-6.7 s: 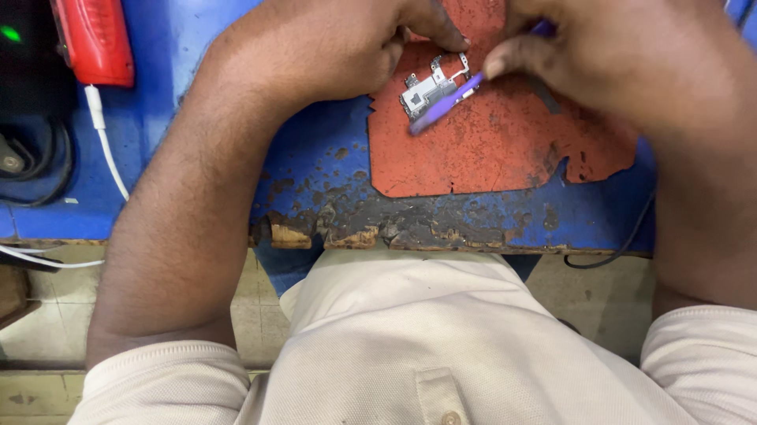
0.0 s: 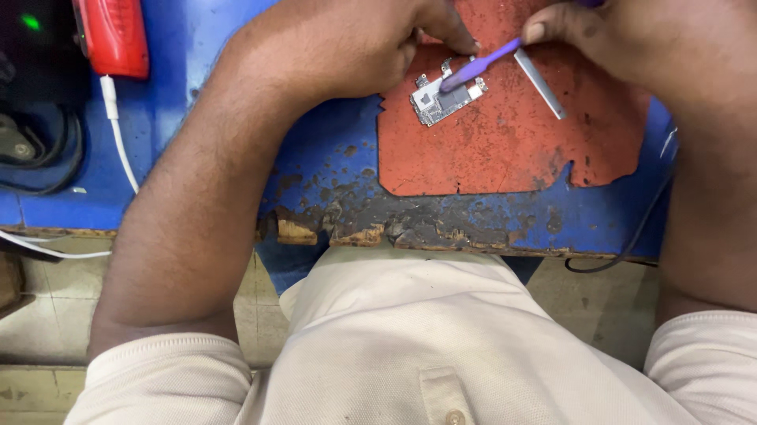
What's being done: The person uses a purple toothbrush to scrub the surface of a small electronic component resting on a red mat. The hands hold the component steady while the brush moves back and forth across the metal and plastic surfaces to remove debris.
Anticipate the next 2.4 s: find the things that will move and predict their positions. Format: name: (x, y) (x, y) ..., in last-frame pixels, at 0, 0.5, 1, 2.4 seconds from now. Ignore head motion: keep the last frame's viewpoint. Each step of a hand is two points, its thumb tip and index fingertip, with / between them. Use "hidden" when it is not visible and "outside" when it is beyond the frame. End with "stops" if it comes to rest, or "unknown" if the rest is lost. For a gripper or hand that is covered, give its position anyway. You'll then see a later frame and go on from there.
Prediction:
purple toothbrush: (510, 47) (476, 80) (492, 59) (477, 82)
right hand: (508, 26)/(528, 15) (499, 72)/(524, 38) (507, 47)/(551, 16) (497, 67)/(514, 39)

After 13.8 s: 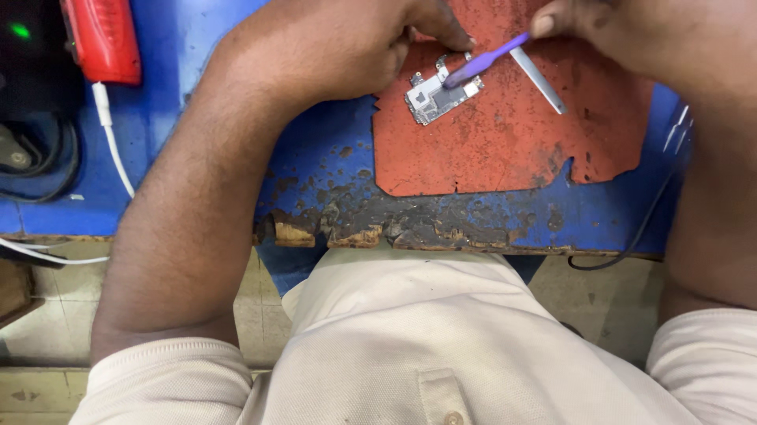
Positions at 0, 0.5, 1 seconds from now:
purple toothbrush: (515, 44) (472, 76) (520, 46)
left hand: (423, 64)/(462, 43) (408, 55)/(467, 38) (421, 62)/(462, 45)
right hand: (510, 37)/(527, 9) (519, 57)/(545, 30) (507, 27)/(522, 19)

